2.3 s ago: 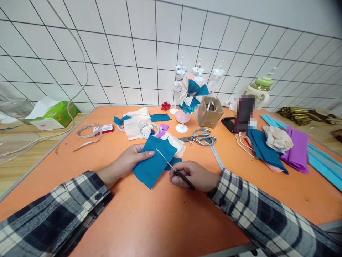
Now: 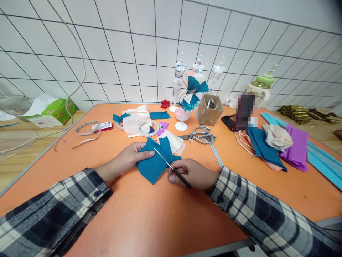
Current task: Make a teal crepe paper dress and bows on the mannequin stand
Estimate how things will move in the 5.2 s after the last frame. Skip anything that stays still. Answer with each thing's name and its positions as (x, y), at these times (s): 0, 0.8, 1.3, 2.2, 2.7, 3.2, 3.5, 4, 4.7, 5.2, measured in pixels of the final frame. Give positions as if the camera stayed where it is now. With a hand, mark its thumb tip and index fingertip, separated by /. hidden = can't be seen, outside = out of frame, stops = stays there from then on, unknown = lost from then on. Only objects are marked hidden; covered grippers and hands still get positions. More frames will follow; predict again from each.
right hand: (166, 185)/(173, 181) (167, 185)/(175, 181) (165, 183)/(172, 182) (165, 183)/(172, 180) (164, 179)/(172, 179) (162, 183)/(168, 178) (163, 182)/(169, 179) (164, 181)/(169, 180) (165, 180)/(171, 181) (165, 178)/(168, 178)

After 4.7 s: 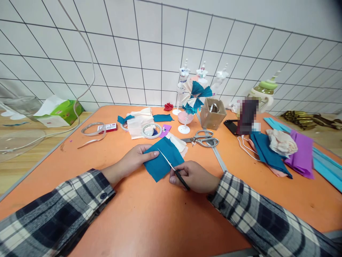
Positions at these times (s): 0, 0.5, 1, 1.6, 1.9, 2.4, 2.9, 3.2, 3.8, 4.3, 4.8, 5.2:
left hand: (161, 153)/(163, 156) (163, 155)/(161, 159) (162, 154)/(162, 158) (163, 158)/(161, 163) (162, 157)/(161, 161) (162, 156)/(161, 160) (162, 156)/(162, 160) (162, 156)/(162, 159) (163, 158)/(161, 162) (163, 158)/(162, 162) (162, 155)/(163, 158) (163, 156)/(162, 161)

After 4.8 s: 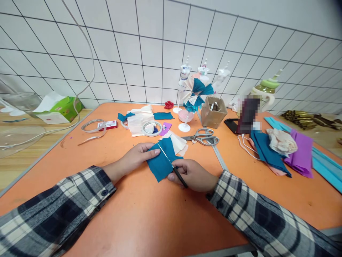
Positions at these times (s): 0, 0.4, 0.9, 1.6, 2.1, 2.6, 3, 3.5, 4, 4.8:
left hand: (162, 152)/(163, 156) (163, 153)/(162, 158) (163, 154)/(162, 159) (163, 153)/(162, 159) (162, 152)/(160, 160) stops

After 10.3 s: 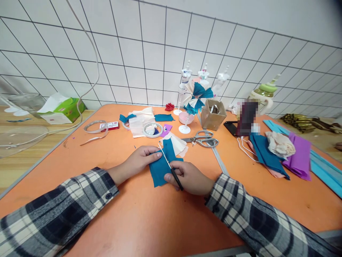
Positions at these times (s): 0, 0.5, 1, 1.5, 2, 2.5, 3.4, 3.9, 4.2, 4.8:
right hand: (163, 177)/(173, 179) (163, 178)/(172, 179) (163, 178)/(173, 179) (163, 180)/(173, 179) (163, 181)/(172, 179) (162, 180)/(172, 179) (163, 182)/(175, 179) (162, 182)/(174, 180) (162, 182)/(172, 180) (166, 176)/(168, 174)

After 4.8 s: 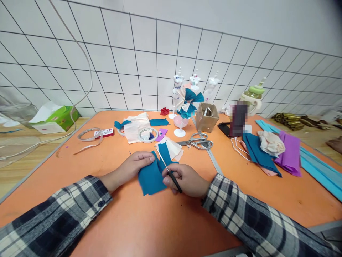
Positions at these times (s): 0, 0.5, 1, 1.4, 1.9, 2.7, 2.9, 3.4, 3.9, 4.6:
black-handled scissors: (168, 171) (188, 152) (190, 150) (193, 150) (197, 146) (192, 141) (195, 142) (202, 146) stops
teal crepe paper square: (151, 176) (123, 144) (121, 145) stops
L-shaped teal crepe paper offcut: (166, 156) (166, 156) (166, 156) (166, 156) (160, 157) (162, 165) (161, 165) (158, 165) (158, 166) (153, 166)
left hand: (157, 158)/(152, 167) (120, 131)/(120, 131) (114, 136)/(118, 133) (132, 148)/(140, 143) (149, 161)/(151, 163) (159, 168)/(163, 159) (159, 168)/(163, 160) (158, 168)/(162, 161) (158, 170)/(163, 167) (160, 174)/(164, 167)
right hand: (161, 181)/(164, 179) (180, 161)/(183, 153) (188, 159)/(192, 152) (191, 156)/(197, 150) (193, 153)/(200, 150) (187, 147)/(189, 147) (186, 147)/(186, 148) (173, 163)/(172, 163) (178, 155)/(178, 158) (215, 109)/(216, 109)

